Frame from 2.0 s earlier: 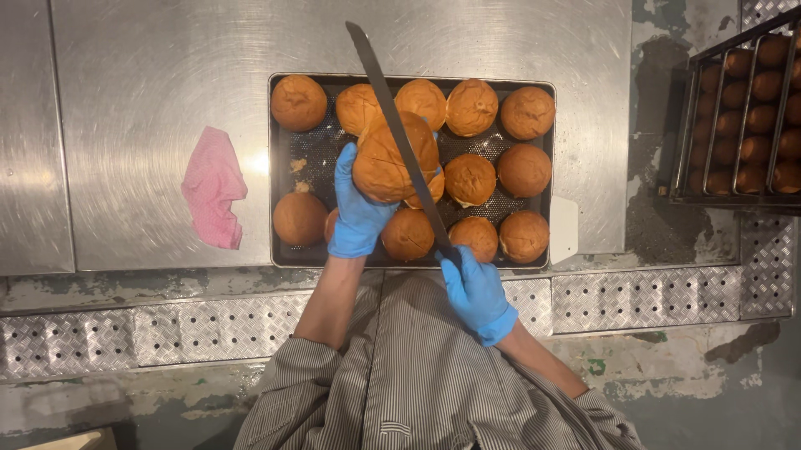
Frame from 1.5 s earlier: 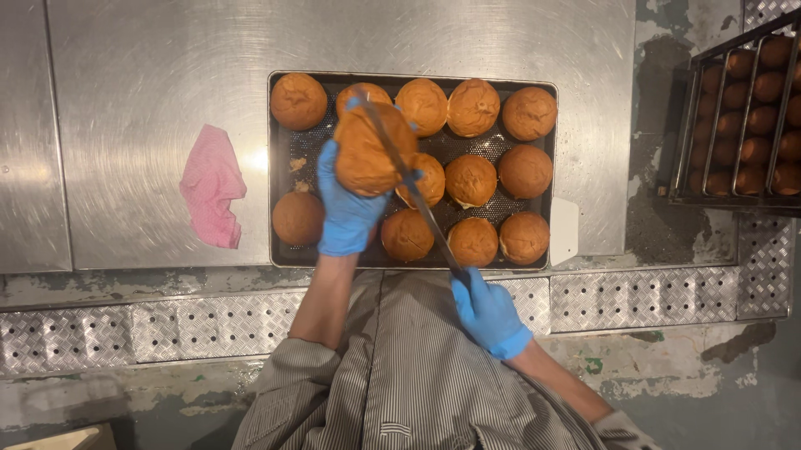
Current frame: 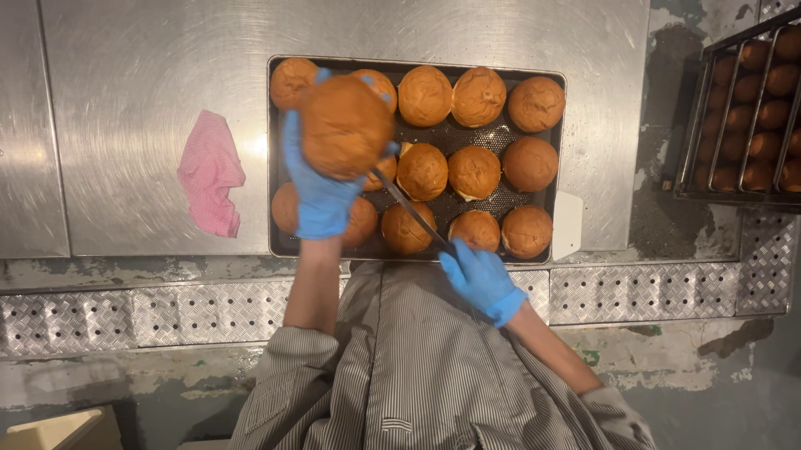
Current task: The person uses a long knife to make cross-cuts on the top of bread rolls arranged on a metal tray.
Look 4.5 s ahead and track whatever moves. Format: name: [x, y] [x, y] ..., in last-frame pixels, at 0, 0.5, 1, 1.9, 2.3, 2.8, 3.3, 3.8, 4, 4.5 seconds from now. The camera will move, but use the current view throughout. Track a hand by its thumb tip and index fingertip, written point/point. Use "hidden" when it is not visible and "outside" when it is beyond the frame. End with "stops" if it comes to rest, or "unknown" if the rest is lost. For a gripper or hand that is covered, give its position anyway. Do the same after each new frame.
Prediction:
long serrated knife: [396, 193] [416, 160] [401, 139] [403, 172] [396, 132] [396, 175] [369, 171] [430, 186] [409, 192] [388, 196]
round bread roll: [345, 126] [346, 125] [367, 139] [354, 129] [371, 135] [366, 132] [323, 123] [299, 149] [309, 147] [305, 151]
round bread roll: [287, 207] [287, 207] [287, 207] [287, 207] [287, 207] [287, 207] [287, 207] [287, 207] [287, 207] [295, 246]
left hand: [291, 114]/[326, 79] [275, 128]/[326, 92] [312, 132]/[359, 103] [306, 123]/[342, 91] [329, 117]/[362, 89] [317, 121]/[365, 92] [280, 112]/[320, 83] [265, 133]/[293, 124] [292, 129]/[281, 124] [332, 236]/[313, 214]
right hand: [444, 259]/[451, 246] [455, 261]/[458, 247] [437, 257]/[435, 247] [445, 270]/[453, 255] [436, 244]/[435, 237] [426, 243]/[432, 226] [414, 240]/[418, 228] [479, 261]/[480, 253] [466, 261]/[471, 255] [442, 259]/[448, 256]

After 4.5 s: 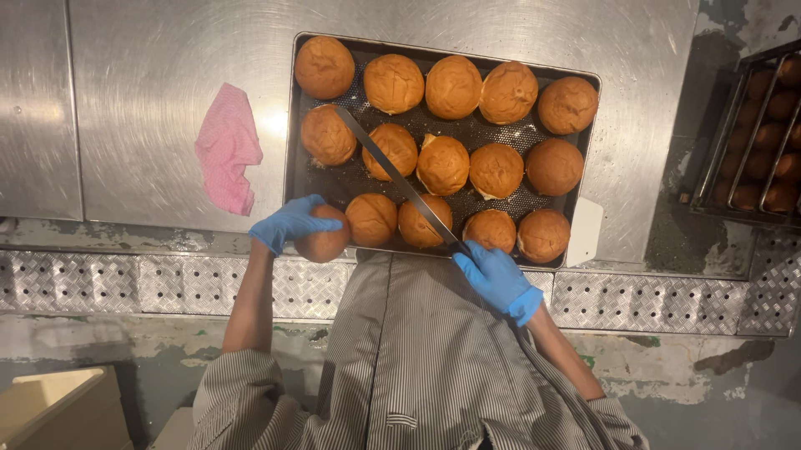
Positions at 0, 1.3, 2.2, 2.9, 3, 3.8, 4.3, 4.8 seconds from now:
long serrated knife: [405, 186] [375, 130] [455, 131] [429, 161] [429, 175] [407, 99] [431, 212] [429, 114]
round bread roll: [322, 234] [329, 215] [396, 153] [425, 149] [417, 145] [466, 164] [307, 100] [416, 154]
round bread roll: [372, 219] [362, 188] hidden [406, 223] stops
left hand: [342, 222]/[324, 198] [316, 198]/[337, 192] [349, 138]/[407, 118] [358, 124]/[409, 100] [344, 122]/[398, 88] [381, 135]/[426, 97] [231, 95]/[283, 30] [395, 158]/[361, 104]
right hand: [456, 256]/[461, 253] [386, 219]/[395, 203] [463, 241]/[462, 236] [467, 272]/[475, 259] [465, 279]/[468, 265] [449, 228]/[457, 215] [477, 279]/[485, 268] [449, 246]/[445, 237]

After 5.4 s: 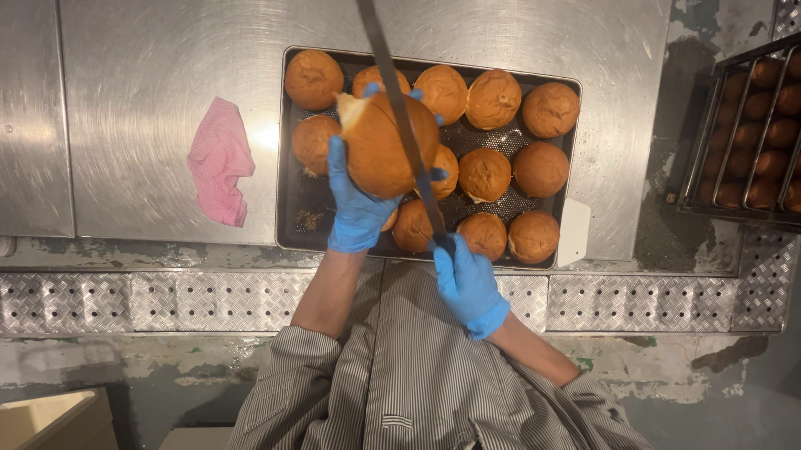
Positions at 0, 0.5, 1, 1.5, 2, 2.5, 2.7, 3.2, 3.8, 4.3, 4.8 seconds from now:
long serrated knife: [404, 125] [392, 114] [386, 102] [380, 126] [452, 219] [428, 123] [424, 129] [418, 130] [405, 100] [389, 100] [352, 130]
round bread roll: [389, 145] [386, 145] [408, 146] [399, 138] [315, 102] [405, 131] [406, 133] [401, 131] [413, 136] [402, 129] [348, 120]
left hand: [323, 140]/[381, 99] [337, 150]/[377, 110] [413, 168]/[365, 133] [330, 134]/[384, 91] [239, 108]/[285, 68] [355, 126]/[389, 99] [356, 129]/[381, 90] [338, 135]/[375, 97] [346, 136]/[383, 99] [336, 132]/[370, 93] [292, 132]/[324, 93]
right hand: [439, 251]/[439, 237] [431, 228]/[437, 221] [430, 223]/[440, 211] [430, 238]/[439, 225] [488, 279]/[494, 266] [451, 255]/[451, 241] [447, 256]/[445, 244] [446, 259]/[446, 247] [434, 231]/[445, 213] [425, 228]/[434, 214] [410, 231]/[419, 215]

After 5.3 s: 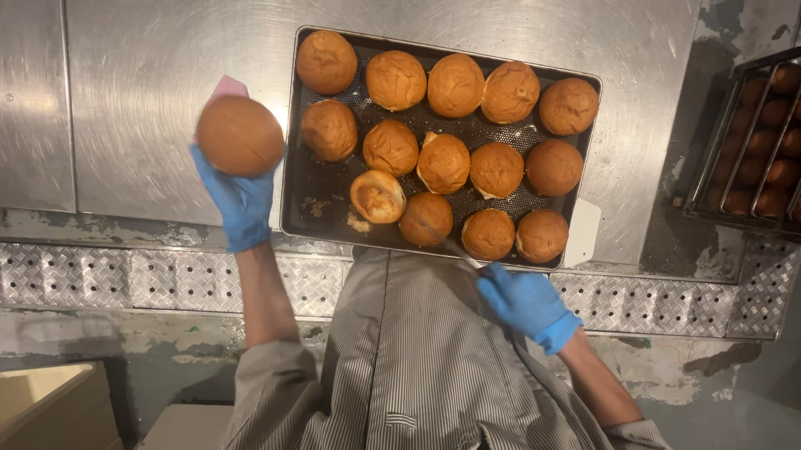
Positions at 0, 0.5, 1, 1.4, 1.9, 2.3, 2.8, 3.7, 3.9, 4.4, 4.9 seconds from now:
long serrated knife: [438, 235] [441, 180] [442, 177] [444, 145] [439, 150] [428, 128] [415, 118] [417, 196] [437, 211] [450, 121] [434, 149]
round bread roll: [239, 135] [328, 200] [348, 210] stops
round bread roll: [377, 198] [377, 198] [411, 189] [491, 170] [538, 166] [514, 169] [499, 155] [428, 129] [369, 107] [473, 148] [490, 149]
left hand: [183, 152]/[211, 116] [335, 195]/[301, 170] [392, 223]/[367, 165] [361, 148]/[423, 128] [381, 139]/[442, 111] [386, 150]/[432, 120] [375, 137]/[417, 102] [310, 102]/[367, 58] [266, 94]/[329, 48] [356, 112]/[413, 86] [361, 116]/[412, 78]
right hand: [478, 287]/[485, 269] [495, 264]/[501, 253] [489, 266]/[496, 255] [476, 266]/[476, 255] [473, 270]/[475, 258] [465, 253]/[474, 243] [454, 242]/[465, 231] [461, 264]/[470, 252] [490, 277]/[497, 267] [465, 256]/[467, 242] [465, 267]/[468, 256]

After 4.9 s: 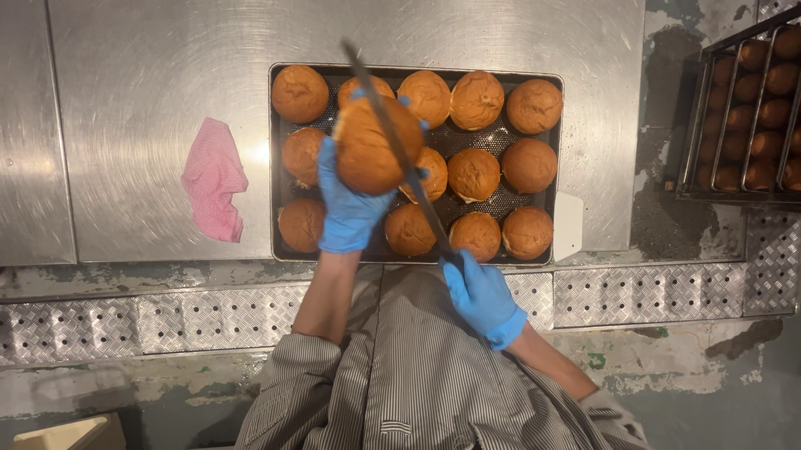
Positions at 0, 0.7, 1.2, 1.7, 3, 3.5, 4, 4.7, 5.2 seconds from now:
long serrated knife: [403, 160] [389, 167] [393, 178] [399, 212] [400, 160] [374, 143] [386, 129] [370, 199] [528, 248]
round bread roll: [377, 144] [360, 132] [372, 136] [298, 119] [374, 139] [360, 136] [387, 129] [332, 136] [313, 173]
left hand: [321, 137]/[368, 96] [314, 135]/[347, 103] [314, 128]/[363, 86] [240, 116]/[277, 70] [314, 137]/[357, 92] [312, 129]/[348, 98] [334, 120]/[372, 87] [281, 130]/[316, 97] [278, 163]/[291, 152]
right hand: [449, 268]/[451, 258] [439, 265]/[444, 249] [431, 256]/[435, 244] [455, 270]/[465, 261] [441, 271]/[443, 257] [425, 252]/[431, 237] [428, 245]/[433, 232] [395, 243]/[406, 237] [543, 307]/[537, 292]

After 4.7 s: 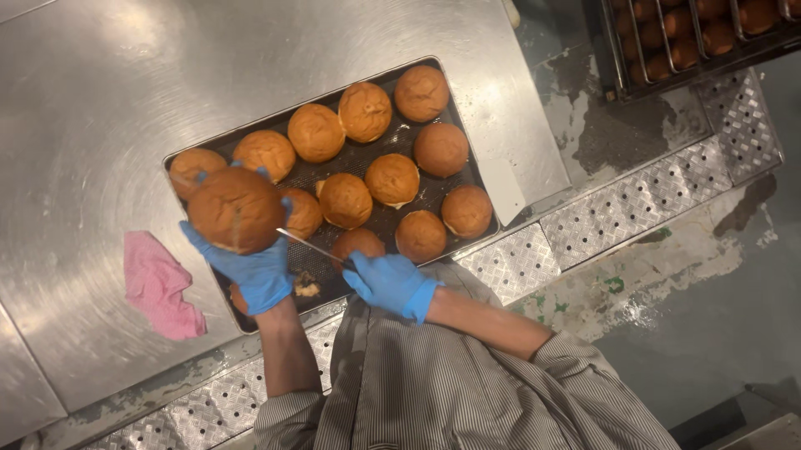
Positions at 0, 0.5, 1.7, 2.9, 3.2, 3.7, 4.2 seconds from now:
long serrated knife: [308, 245] [479, 223] [546, 176] [469, 107] [428, 157] [416, 152] [386, 121]
round bread roll: [237, 210] [257, 237] [287, 264] stops
round bread roll: [422, 94] [422, 94] [418, 95] [458, 103] [408, 96] [401, 128] [402, 161]
left hand: [182, 229]/[207, 180] [216, 245]/[229, 226] [414, 85]/[387, 81] [407, 95]/[458, 100] [350, 88]/[401, 82] [353, 115]/[393, 102] [363, 144]/[399, 131]
right hand: [348, 276]/[359, 263] [513, 275]/[506, 261] [562, 252]/[553, 252] [471, 220]/[479, 212] [453, 250]/[459, 239] [447, 249]/[455, 240] [429, 228]/[436, 218]

